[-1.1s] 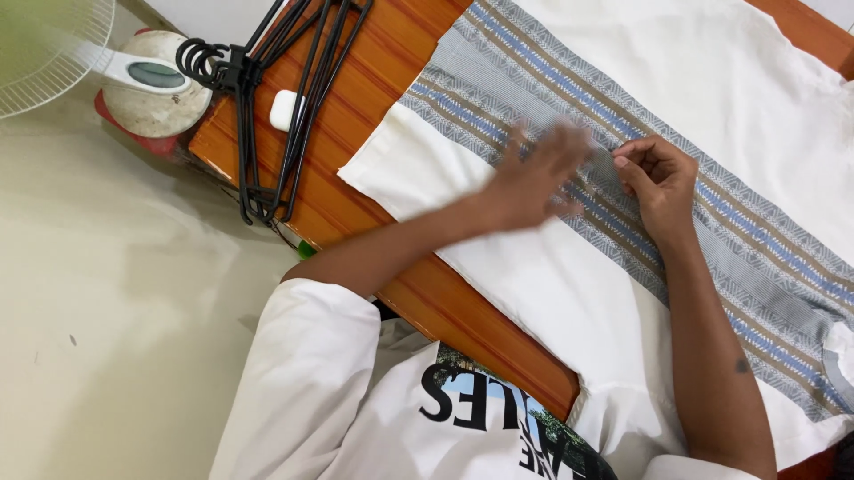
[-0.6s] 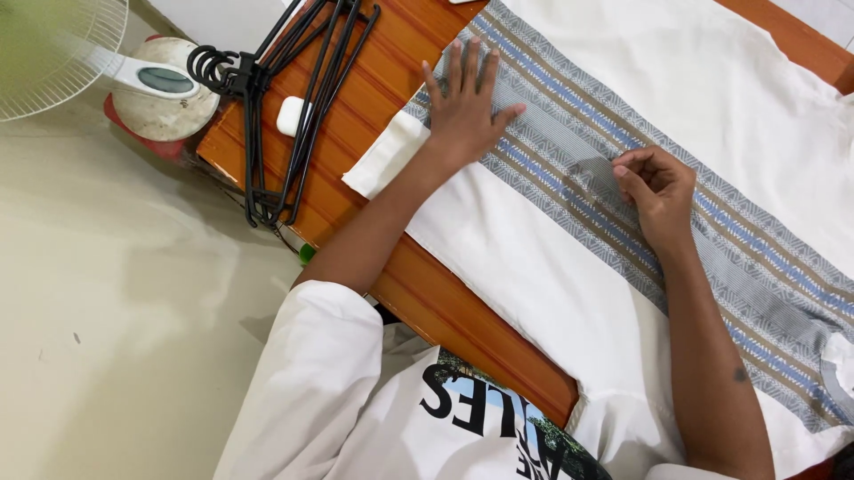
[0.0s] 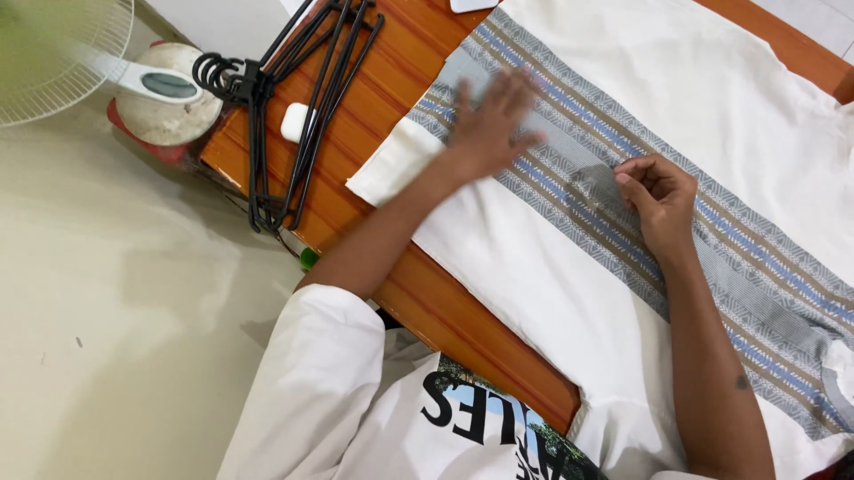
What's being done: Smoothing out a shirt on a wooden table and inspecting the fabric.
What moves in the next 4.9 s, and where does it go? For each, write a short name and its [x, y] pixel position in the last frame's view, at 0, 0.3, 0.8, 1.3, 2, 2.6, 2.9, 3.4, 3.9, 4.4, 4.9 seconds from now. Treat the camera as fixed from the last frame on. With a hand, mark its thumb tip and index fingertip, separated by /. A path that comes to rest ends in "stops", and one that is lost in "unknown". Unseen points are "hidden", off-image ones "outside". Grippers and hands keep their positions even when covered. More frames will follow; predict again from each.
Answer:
left hand: [547, 143]/[544, 88] [575, 184]/[572, 120] [535, 127]/[519, 70] [583, 223]/[599, 168] [585, 262]/[608, 209] [559, 158]/[559, 101] [581, 230]/[598, 170] [561, 151]/[547, 88] [565, 178]/[569, 125] [582, 226]/[601, 170] [557, 147]/[543, 85]

